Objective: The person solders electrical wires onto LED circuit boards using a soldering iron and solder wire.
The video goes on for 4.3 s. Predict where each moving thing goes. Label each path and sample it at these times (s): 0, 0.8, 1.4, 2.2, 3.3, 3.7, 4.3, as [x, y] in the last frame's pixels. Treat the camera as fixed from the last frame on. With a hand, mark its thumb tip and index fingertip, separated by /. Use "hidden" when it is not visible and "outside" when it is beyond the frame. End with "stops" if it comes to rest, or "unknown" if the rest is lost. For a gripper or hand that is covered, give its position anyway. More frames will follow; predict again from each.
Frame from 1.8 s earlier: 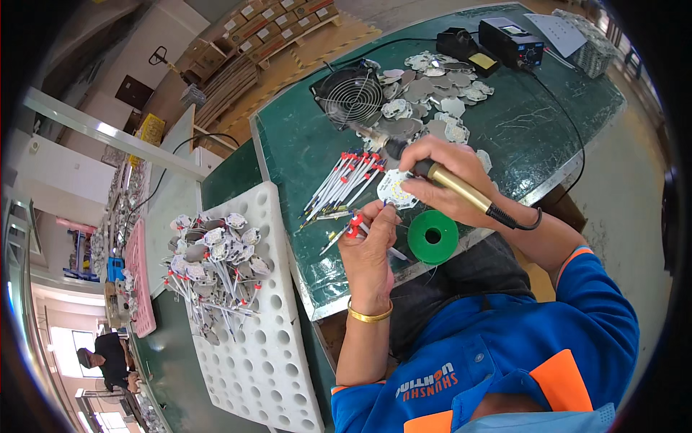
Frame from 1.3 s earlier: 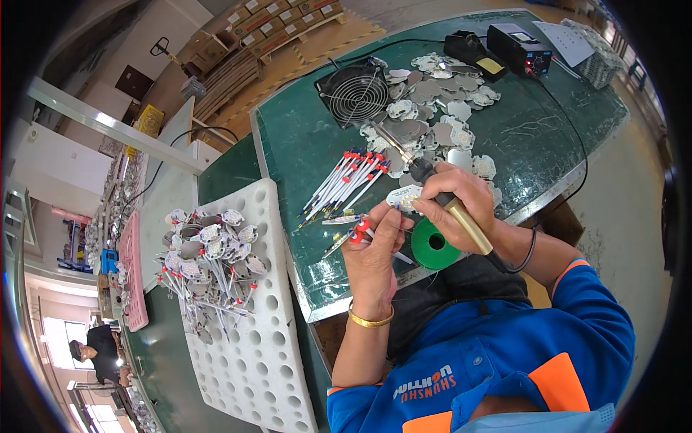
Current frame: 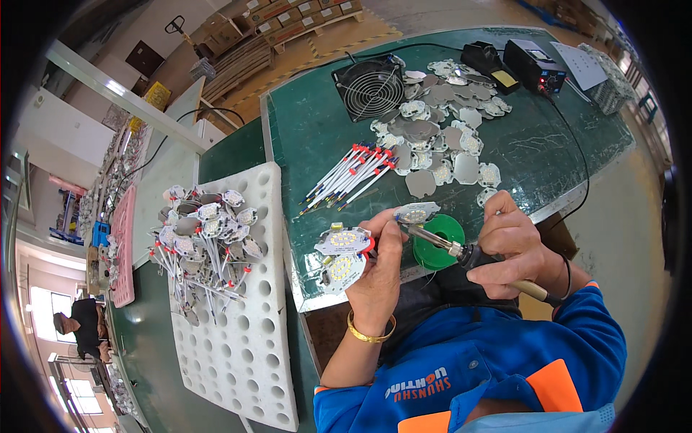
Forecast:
soldering iron with gold handle: [483, 263] [483, 238] [453, 201] [449, 192] [424, 177] [443, 160] [452, 161]
bunch of white wires with red plugs and LED boards: [362, 248] [359, 234] [367, 228] [379, 216] [356, 171] [337, 204] [361, 209]
left hand: [392, 226]/[392, 211] [390, 216]/[390, 205] [398, 216]/[400, 204] [401, 210]/[412, 208] [385, 173]/[379, 173] [350, 197]/[348, 185] [389, 204]/[391, 191]
right hand: [483, 273]/[474, 277] [479, 242]/[476, 242] [437, 216]/[444, 203] [432, 207]/[436, 190] [417, 199]/[421, 176] [438, 172]/[433, 161] [430, 185]/[442, 155]

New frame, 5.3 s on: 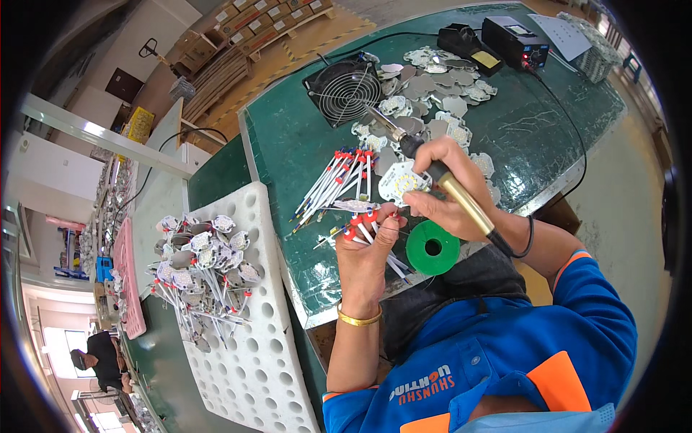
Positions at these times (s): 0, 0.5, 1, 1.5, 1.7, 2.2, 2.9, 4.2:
soldering iron with gold handle: [436, 170] [439, 169] [431, 191] [450, 181] [485, 235] [474, 261] [474, 241] [441, 200]
bunch of white wires with red plugs and LED boards: [359, 226] [350, 228] [352, 239] [338, 241] [329, 246] [333, 248] [334, 240] [355, 238]
white LED circuit board: [403, 183] [406, 183] [400, 203] [379, 200] [369, 203] [373, 203] [371, 197] [404, 207]
left hand: [392, 220]/[387, 206] [394, 221]/[387, 209] [391, 226]/[381, 218] [373, 227]/[368, 228] [366, 232]/[357, 230] [370, 231]/[363, 229] [369, 226]/[362, 221] [384, 221]/[379, 210]
right hand: [412, 197]/[421, 169] [416, 196]/[426, 164] [412, 215]/[419, 187] [424, 214]/[435, 185] [471, 273]/[465, 247] [465, 264]/[458, 275] [469, 246]/[464, 250] [417, 215]/[428, 198]

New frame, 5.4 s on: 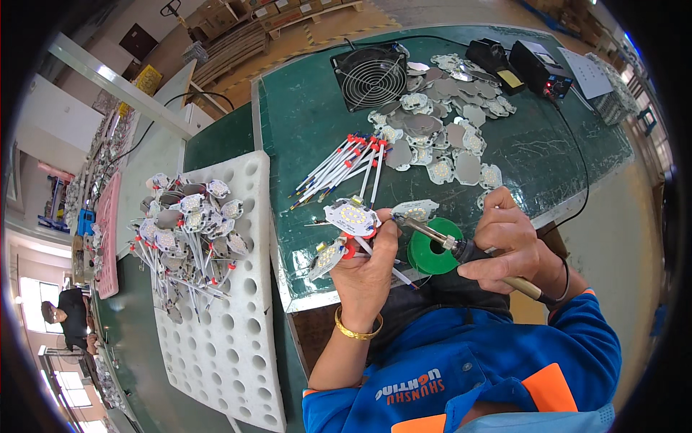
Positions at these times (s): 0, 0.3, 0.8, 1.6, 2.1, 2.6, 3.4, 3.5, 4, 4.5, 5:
soldering iron with gold handle: [481, 261] [485, 253] [498, 223] [451, 199] [460, 176] [452, 175] [462, 177] [465, 167] [452, 158] [442, 160] [444, 161]
bunch of white wires with red plugs and LED boards: [355, 238] [353, 236] [353, 226] [358, 219] [361, 210] [337, 175] [331, 191] [327, 199] [348, 211] [358, 207] [356, 208]
white LED circuit board: [415, 210] [412, 209] [415, 213] [421, 223] [389, 198] hidden hidden hidden hidden hidden hidden
white LED circuit board: hidden hidden hidden hidden hidden [438, 176] [444, 190] [444, 184] [416, 176] stops
left hand: [390, 227]/[385, 213] [388, 225]/[384, 213] [389, 220]/[387, 210] [394, 218]/[397, 211] [359, 204]/[375, 213] [362, 172]/[361, 166] [349, 188]/[346, 175] [340, 191]/[343, 184] [376, 206]/[374, 192] [385, 202]/[387, 195] [384, 205]/[389, 199]
right hand: [479, 272]/[467, 273] [479, 260]/[469, 263] [486, 241]/[484, 233] [431, 214]/[434, 199] [439, 185]/[443, 168] [444, 189]/[446, 171] [446, 193]/[453, 177] [447, 182]/[457, 166] [422, 172]/[437, 152] [416, 173]/[430, 154] [417, 175]/[431, 154]

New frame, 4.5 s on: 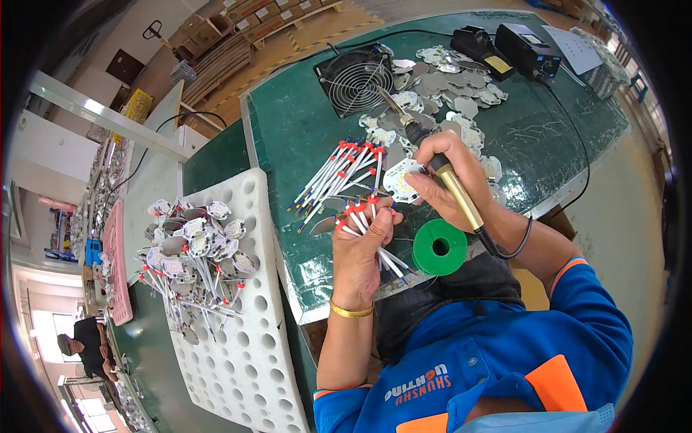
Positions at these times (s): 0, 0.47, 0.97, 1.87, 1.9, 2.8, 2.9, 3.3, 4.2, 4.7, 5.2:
soldering iron with gold handle: [436, 161] [438, 161] [425, 161] [422, 195] [421, 196] [414, 191] [416, 191] [497, 245] [482, 277] [473, 265] [477, 202]
bunch of white wires with red plugs and LED boards: [357, 216] [355, 218] [354, 227] [350, 226] [350, 226] [352, 231] [351, 233] [343, 242] [347, 250] [344, 242] [348, 239]
white LED circuit board: [404, 181] [407, 182] [402, 190] [393, 211] [391, 212] [389, 212] [389, 213] [380, 211] [385, 218] [382, 210] [385, 209]
left hand: [384, 208]/[385, 201] [382, 212]/[387, 205] [387, 225]/[385, 210] [388, 228]/[383, 227] [388, 228]/[384, 227] [387, 231]/[381, 228] [386, 234]/[380, 233] [377, 234]/[370, 236] [382, 243]/[376, 243] [376, 233]/[372, 239] [380, 232]/[375, 237]
right hand: [411, 177]/[423, 156] [411, 179]/[424, 156] [409, 186]/[416, 164] [404, 211]/[411, 194] [404, 212]/[410, 195] [396, 213]/[405, 193] [398, 217]/[407, 194] [497, 297]/[482, 246] [488, 313]/[471, 279] [469, 272]/[463, 269] [463, 230]/[459, 209]

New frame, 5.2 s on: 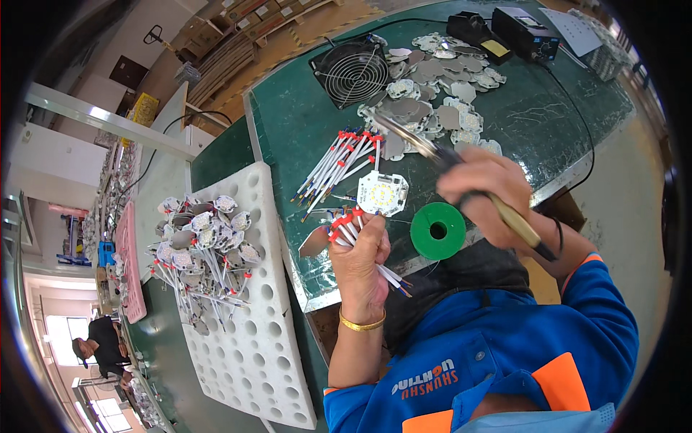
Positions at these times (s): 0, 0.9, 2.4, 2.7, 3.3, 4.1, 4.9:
soldering iron with gold handle: [468, 182] [437, 185] [457, 186] [502, 228] [494, 249] [491, 244] [480, 196]
bunch of white wires with red plugs and LED boards: [346, 224] [355, 216] [356, 217] [351, 223] [365, 226] [368, 224] [359, 215]
white LED circuit board: [382, 194] [399, 192] [401, 191] [401, 205] [417, 209] [418, 208] [411, 202]
left hand: [377, 217]/[373, 221] [381, 212]/[378, 201] [382, 207]/[388, 203] [375, 218]/[376, 210] [394, 223]/[397, 224] [396, 222]/[398, 216] [388, 214]/[393, 209]
right hand: [455, 211]/[449, 189] [413, 195]/[422, 181] [433, 195]/[447, 185] [492, 251]/[488, 234] [489, 252]/[482, 260] [487, 246]/[476, 253] [467, 210]/[465, 197]

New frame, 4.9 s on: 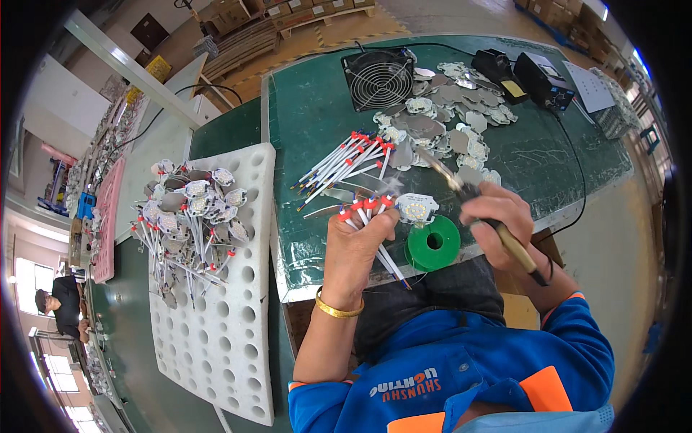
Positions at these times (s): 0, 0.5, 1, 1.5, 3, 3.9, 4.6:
soldering iron with gold handle: [483, 212] [458, 200] [480, 233] [476, 229] [463, 199] [451, 194] [439, 195]
bunch of white wires with red plugs and LED boards: [363, 211] [365, 209] [356, 203] [357, 202] [359, 203] [373, 198] [367, 211]
left hand: [392, 215]/[397, 211] [397, 211]/[400, 203] [387, 202]/[390, 200] [388, 201]/[389, 204] [399, 209]/[400, 199] [395, 194]/[404, 203] [379, 196]/[392, 209]
right hand: [469, 224]/[471, 210] [433, 205]/[442, 195] [474, 249]/[466, 239] [469, 240]/[461, 234] [437, 206]/[448, 198] [426, 206]/[438, 198] [418, 206]/[425, 194]

